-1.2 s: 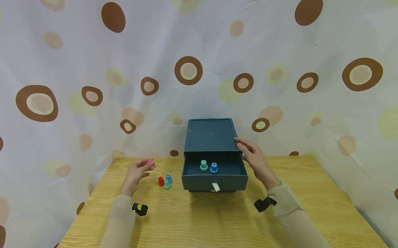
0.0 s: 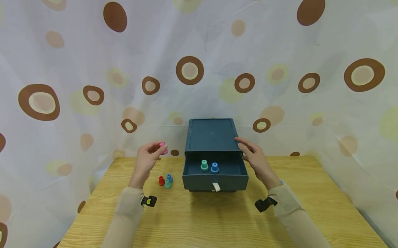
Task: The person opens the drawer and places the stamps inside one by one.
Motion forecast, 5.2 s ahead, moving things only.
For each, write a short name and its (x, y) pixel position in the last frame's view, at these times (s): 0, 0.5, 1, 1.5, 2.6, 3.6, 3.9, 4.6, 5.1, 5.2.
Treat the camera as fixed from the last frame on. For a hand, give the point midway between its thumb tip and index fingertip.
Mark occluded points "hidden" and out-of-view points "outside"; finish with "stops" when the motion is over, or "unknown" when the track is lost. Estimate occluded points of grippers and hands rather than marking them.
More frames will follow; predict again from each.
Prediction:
pink stamp: (164, 148) (171, 146) (175, 145) (185, 145) (208, 152) (219, 156) (222, 157) (226, 161) (226, 163) (226, 165)
left hand: (172, 145) (180, 142) (184, 141) (193, 141) (216, 148) (228, 153) (230, 154) (232, 157) (233, 160) (233, 160)

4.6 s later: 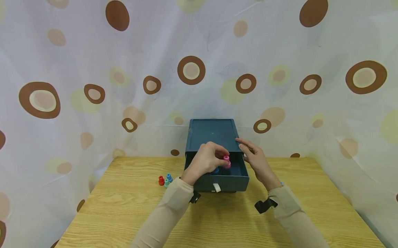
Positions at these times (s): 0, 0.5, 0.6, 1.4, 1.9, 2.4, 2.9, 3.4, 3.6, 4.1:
left hand: (232, 157) (234, 161) (233, 160) (231, 154) (229, 161) (225, 170) (223, 178) (224, 185) (225, 186) (223, 183)

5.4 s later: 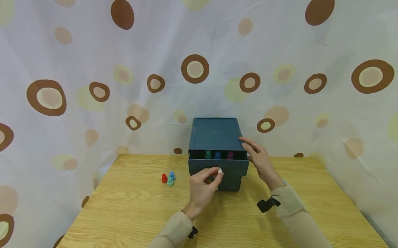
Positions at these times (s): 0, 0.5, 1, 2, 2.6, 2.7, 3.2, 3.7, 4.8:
dark blue drawer with white pull tab: (218, 167) (218, 161) stops
dark blue drawer with white pull tab: (221, 180) (221, 180) (221, 180) (221, 180) (217, 173) (217, 173) (217, 175) (217, 181) (218, 188)
left hand: (226, 170) (223, 163) (223, 160) (222, 170) (221, 172) (221, 172) (222, 175) (222, 181) (222, 190)

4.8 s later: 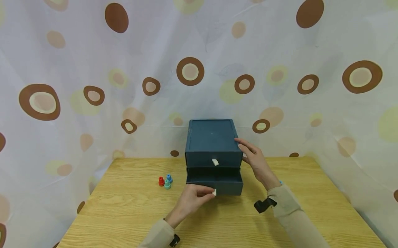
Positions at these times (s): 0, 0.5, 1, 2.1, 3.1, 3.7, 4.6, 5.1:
dark blue drawer with white pull tab: (215, 189) (215, 193) (215, 198) stops
left hand: (219, 191) (220, 196) (220, 200) (217, 199) (186, 177) (173, 170) (164, 167) (166, 172)

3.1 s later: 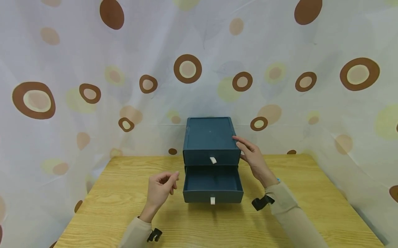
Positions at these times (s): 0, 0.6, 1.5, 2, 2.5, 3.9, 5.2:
red stamp: (159, 180) (159, 180) (159, 180) (159, 180) (159, 180) (158, 174) (168, 167)
left hand: (184, 175) (171, 169) (162, 165) (164, 170) (166, 173) (165, 169) (176, 163)

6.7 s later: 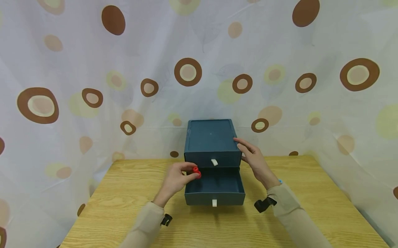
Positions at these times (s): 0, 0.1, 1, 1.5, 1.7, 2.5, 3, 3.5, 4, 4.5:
red stamp: (197, 173) (198, 173) (200, 177) (201, 180) stops
left hand: (203, 170) (203, 169) (206, 174) (206, 174) (206, 173) (190, 165) (178, 166) (170, 170) (172, 177) (174, 179)

